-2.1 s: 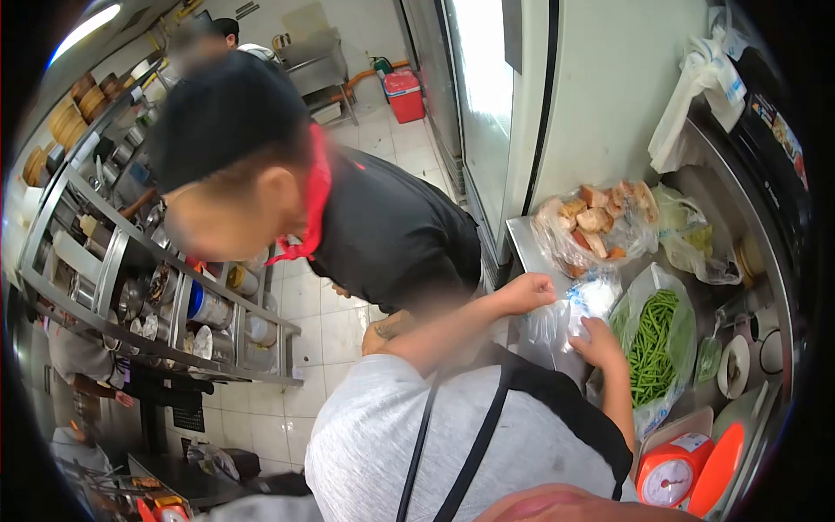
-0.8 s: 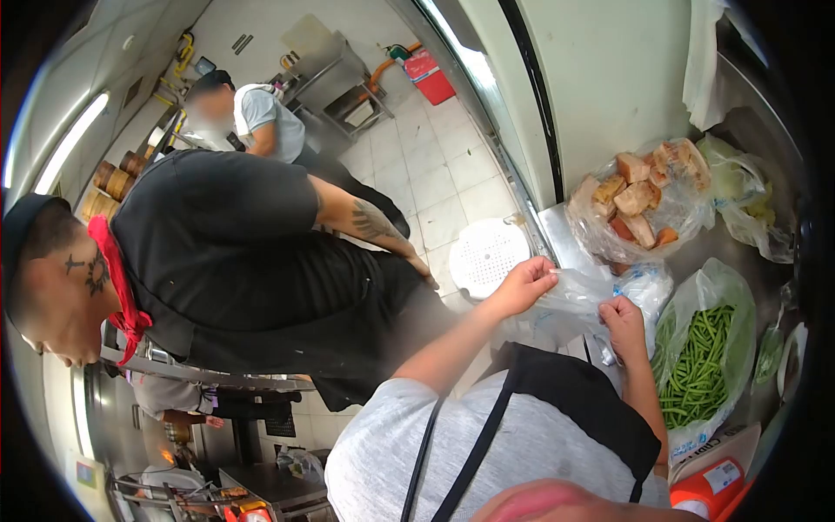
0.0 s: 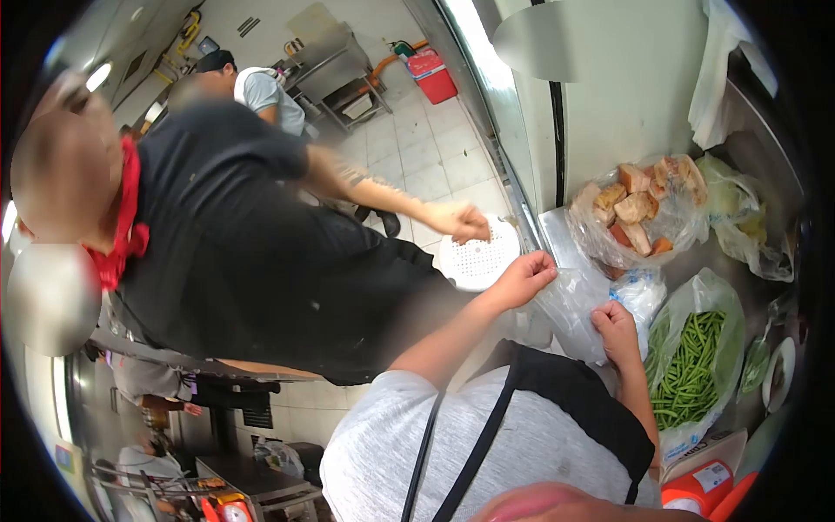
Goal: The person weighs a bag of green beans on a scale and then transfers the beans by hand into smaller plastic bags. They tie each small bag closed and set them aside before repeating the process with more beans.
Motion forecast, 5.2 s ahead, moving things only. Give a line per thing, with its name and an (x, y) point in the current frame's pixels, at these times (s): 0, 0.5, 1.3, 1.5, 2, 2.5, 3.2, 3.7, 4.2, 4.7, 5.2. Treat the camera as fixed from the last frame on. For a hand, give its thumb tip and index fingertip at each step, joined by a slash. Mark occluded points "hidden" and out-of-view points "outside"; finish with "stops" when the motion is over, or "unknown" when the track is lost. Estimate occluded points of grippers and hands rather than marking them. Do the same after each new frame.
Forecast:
small clear plastic bag: (574, 311) (574, 391) (474, 426) (420, 426) (384, 406) (372, 413) (345, 425) (372, 424) (482, 443) (570, 427) (619, 355)
left hand: (555, 275)/(553, 275) (565, 379)/(559, 363) (442, 426)/(435, 420) (387, 423)/(385, 415) (368, 384)/(369, 381) (370, 412)/(381, 407) (319, 411)/(349, 411) (323, 421)/(349, 417) (447, 434)/(460, 420) (567, 396)/(598, 371) (648, 326)/(647, 320)
right hand: (597, 309)/(596, 320) (593, 367)/(593, 372) (478, 425)/(493, 436) (449, 410)/(456, 422) (365, 422)/(366, 414) (354, 436)/(358, 434) (380, 417)/(387, 399) (418, 404)/(421, 407) (525, 447)/(525, 443) (626, 461)/(649, 448) (681, 422)/(685, 417)

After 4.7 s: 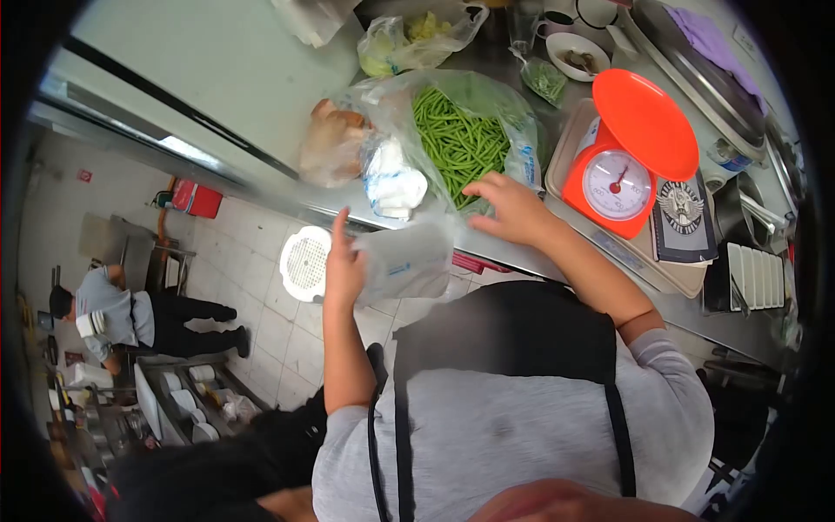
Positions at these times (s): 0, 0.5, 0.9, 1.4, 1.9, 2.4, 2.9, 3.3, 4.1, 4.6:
small clear plastic bag: (404, 261) (388, 193) (378, 197) (366, 193) (328, 97) (383, 113) (385, 107) (395, 114) (388, 102) (390, 105)
handful of green beans: hidden hidden hidden hidden (481, 102) (496, 111) (496, 98) (476, 106) (471, 117) (483, 109)
left hand: (369, 248)/(358, 211) (383, 158)/(381, 157) (377, 169)/(380, 168) (361, 164)/(375, 151) (308, 78)/(318, 72) (365, 77)/(371, 68) (361, 78)/(360, 72) (378, 87)/(362, 84) (370, 60)/(367, 61) (387, 66)/(378, 62)
right hand: (474, 221)/(472, 192) (475, 153)/(475, 148) (484, 176)/(469, 143) (462, 157)/(470, 107) (467, 123)/(475, 111) (477, 125)/(482, 114) (475, 106)/(487, 89) (465, 120)/(480, 105) (462, 129)/(475, 115) (468, 118)/(481, 106)

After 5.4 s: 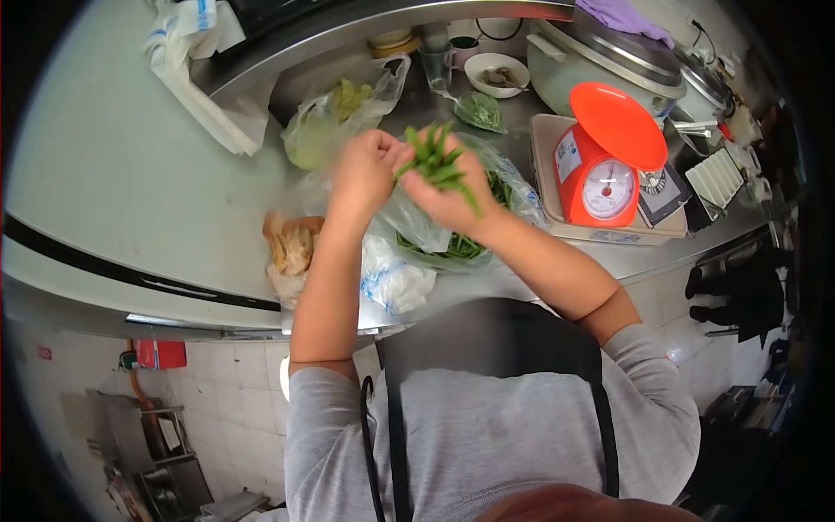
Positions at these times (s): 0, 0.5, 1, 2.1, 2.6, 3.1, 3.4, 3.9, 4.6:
small clear plastic bag: (408, 215) (427, 241) (444, 237) (407, 232) (418, 229) (424, 235) (414, 238) (412, 232) (405, 241)
handful of green beans: (433, 162) (430, 210) hidden hidden hidden hidden hidden hidden hidden
left hand: (399, 146)/(394, 151) (421, 192)/(420, 195) (424, 203)/(419, 203) (382, 201)/(371, 202) (394, 192)/(383, 196) (396, 194)/(385, 196) (389, 194)/(379, 199) (385, 196)/(375, 195) (378, 203)/(371, 199)
right hand: (404, 175)/(407, 151) (415, 225)/(408, 208) (402, 243)/(402, 236) (455, 205)/(457, 157) (467, 197)/(483, 166) (463, 210)/(461, 178) (463, 224)/(472, 183) (486, 214)/(486, 208) (448, 212)/(450, 180)

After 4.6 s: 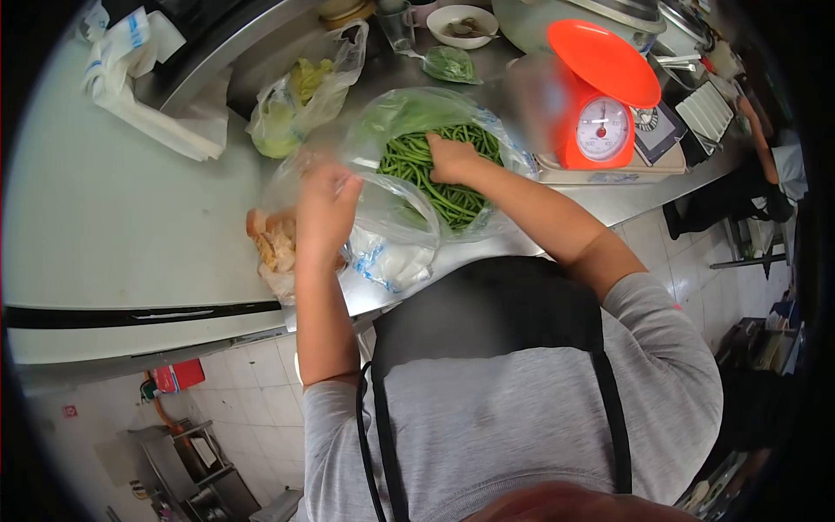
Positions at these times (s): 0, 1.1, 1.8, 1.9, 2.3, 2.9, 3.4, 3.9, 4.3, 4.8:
small clear plastic bag: (394, 215) (398, 206) (398, 203) (398, 204) (404, 203) (402, 203) (381, 207) (393, 217) (396, 211) (377, 225)
handful of green beans: hidden (453, 127) (452, 120) (455, 141) (431, 181) (468, 110) (402, 227) (389, 167) (422, 121) (409, 242)
left hand: (357, 180)/(349, 178) (363, 167)/(350, 164) (362, 178)/(336, 166) (371, 188)/(341, 172) (389, 198)/(362, 175) (378, 150)/(369, 153) (376, 152)/(375, 157) (371, 158)/(373, 158) (358, 155)/(359, 157) (361, 155)/(361, 156)
right hand: (435, 175)/(432, 141) (438, 151)/(434, 126) (435, 138)/(438, 116) (441, 151)/(447, 118) (418, 192)/(416, 163) (420, 129)/(425, 110) (381, 233)/(376, 216) (388, 196)/(382, 177) (388, 135)/(392, 125) (379, 228)/(379, 216)

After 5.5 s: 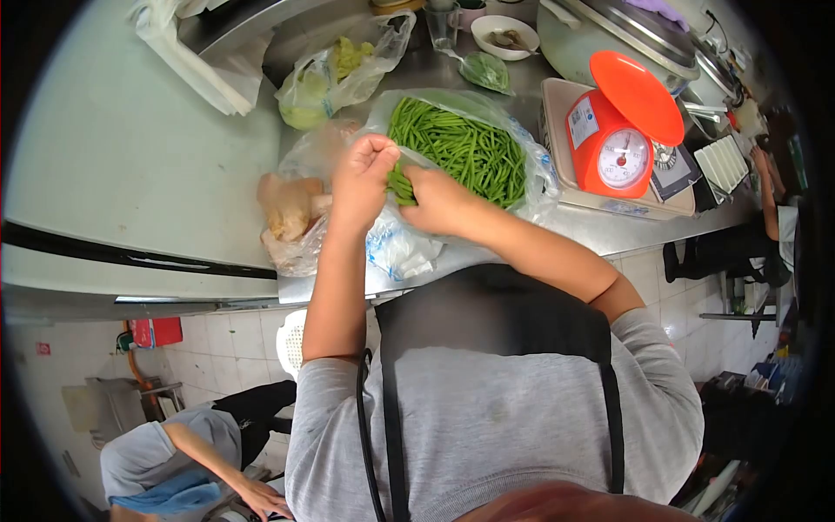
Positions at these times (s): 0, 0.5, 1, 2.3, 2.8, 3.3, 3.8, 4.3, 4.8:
small clear plastic bag: (402, 209) (407, 210) (397, 182) (406, 193) (404, 194) (405, 191) (407, 187) (395, 198) (411, 209)
handful of green beans: hidden hidden hidden hidden (469, 141) (480, 148) (495, 113) (389, 196) (400, 203)
left hand: (397, 148)/(398, 147) (369, 141)/(370, 141) (350, 132)/(348, 136) (367, 152)/(367, 155) (363, 154)/(363, 156) (364, 148)/(364, 151) (377, 140)/(376, 144) (385, 146)/(384, 150) (378, 154)/(380, 162)
right hand: (406, 204)/(402, 187) (410, 185)/(401, 175) (477, 207)/(445, 165) (482, 142)/(496, 140) (472, 162)/(472, 143) (467, 163)/(470, 152) (468, 121)/(471, 111) (393, 213)/(384, 192) (421, 198)/(401, 187)

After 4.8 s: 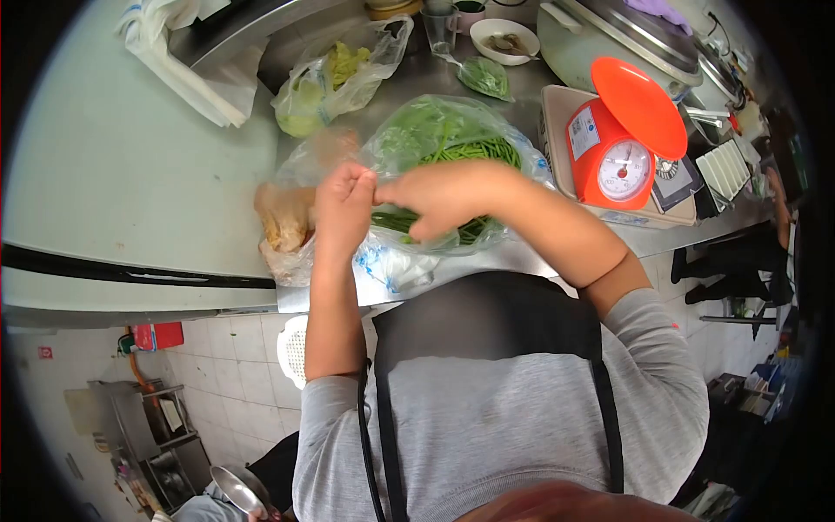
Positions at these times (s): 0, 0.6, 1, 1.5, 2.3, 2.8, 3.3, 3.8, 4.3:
small clear plastic bag: (407, 228) (401, 217) (410, 213) (413, 216) (411, 219) (411, 215) (410, 228) (421, 228) (406, 212)
handful of green beans: hidden hidden hidden hidden (460, 173) (467, 185) (428, 203) (409, 209) (396, 214)
left hand: (373, 171)/(375, 180) (356, 180)/(357, 184) (368, 175)/(369, 181) (370, 178)/(371, 183) (368, 179)/(369, 184) (370, 175)/(371, 180) (374, 162)/(376, 168) (407, 176)/(408, 181) (361, 167)/(364, 172)
right hand: (416, 217)/(397, 206) (459, 137)/(451, 132) (467, 181)/(464, 161) (466, 138)/(455, 120) (456, 183)/(448, 166) (454, 166)/(449, 161) (401, 201)/(400, 181) (398, 223)/(393, 218) (449, 160)/(461, 138)

